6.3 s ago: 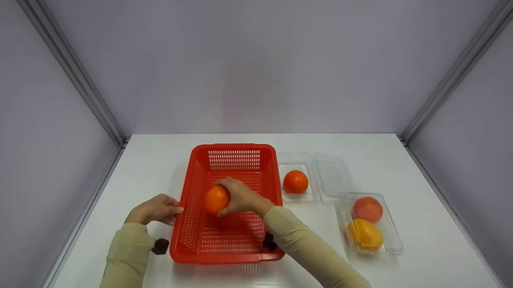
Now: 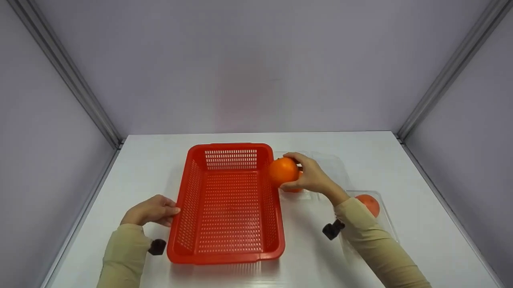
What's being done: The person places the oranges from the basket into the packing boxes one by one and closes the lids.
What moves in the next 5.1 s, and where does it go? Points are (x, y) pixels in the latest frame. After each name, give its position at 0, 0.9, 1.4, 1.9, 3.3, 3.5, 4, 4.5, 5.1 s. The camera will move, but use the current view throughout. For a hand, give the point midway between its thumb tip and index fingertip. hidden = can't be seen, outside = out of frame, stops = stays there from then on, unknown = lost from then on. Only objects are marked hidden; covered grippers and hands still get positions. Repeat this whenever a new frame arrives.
orange: (283, 172) (294, 173) (296, 177) (295, 181) (296, 178) (295, 178) (293, 179) stops
right hand: (282, 170) (293, 170) (294, 175) (295, 179) (295, 176) (295, 176) (293, 177) (290, 179) (296, 176)

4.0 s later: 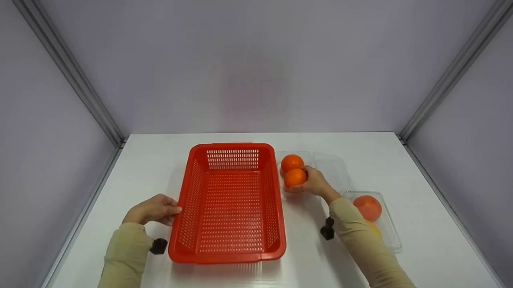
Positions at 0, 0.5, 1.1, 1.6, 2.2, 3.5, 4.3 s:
left hand: (186, 210) (186, 210) (186, 210) (186, 210) (187, 210) (205, 200) (256, 197)
right hand: (295, 177) (292, 179) (298, 177) (325, 177) (332, 188) (340, 194) (342, 193)

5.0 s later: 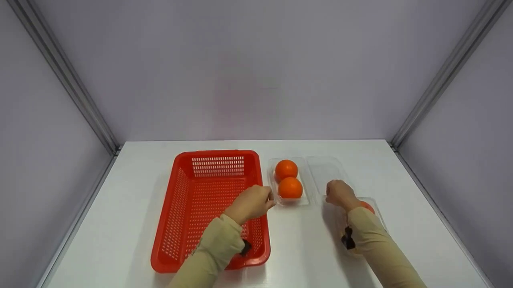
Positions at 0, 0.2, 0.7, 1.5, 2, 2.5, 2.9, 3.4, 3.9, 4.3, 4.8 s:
clear plastic clamshell box: (306, 182) (306, 181) (307, 179) (307, 178) (306, 178) (305, 177) (304, 177) (296, 176) (291, 174) stops
left hand: (274, 201) (278, 201) (283, 202) (285, 202) (291, 196) (289, 191) (286, 189) (282, 186) (284, 187) (282, 185) (280, 180)
right hand: (329, 195) (329, 194) (333, 192) (337, 181) (339, 179) (335, 170) (329, 165) (311, 166) (300, 174) (297, 179) (293, 182)

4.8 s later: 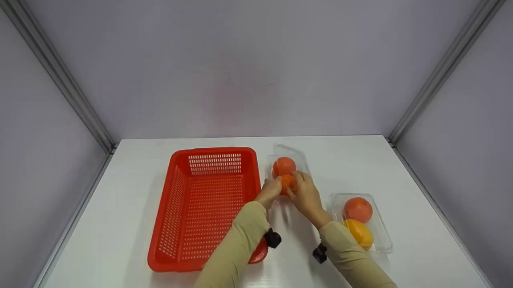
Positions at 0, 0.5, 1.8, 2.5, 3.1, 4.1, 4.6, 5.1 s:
orange: (288, 183) (288, 183) (288, 183) (293, 193) (296, 203) (295, 207) stops
clear plastic clamshell box: (288, 172) (288, 172) (287, 175) (293, 183) (297, 192) (297, 196) stops
orange: (284, 167) (284, 167) (285, 168) (291, 177) (295, 185) stops
left hand: (278, 177) (280, 182) (290, 189) (296, 202) (295, 220) (296, 220) (286, 216) (288, 218)
right hand: (290, 178) (286, 182) (293, 183) (299, 194) (300, 201) (300, 204) (301, 206) (303, 192)

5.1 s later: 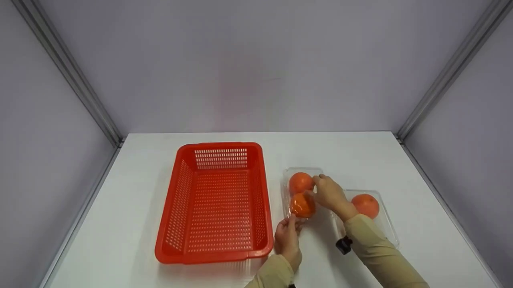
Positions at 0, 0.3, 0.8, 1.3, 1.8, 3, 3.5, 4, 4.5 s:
right hand: (309, 188) (306, 176) (296, 168) (291, 170) (287, 174) (290, 174) (289, 173) (289, 173) (290, 169)

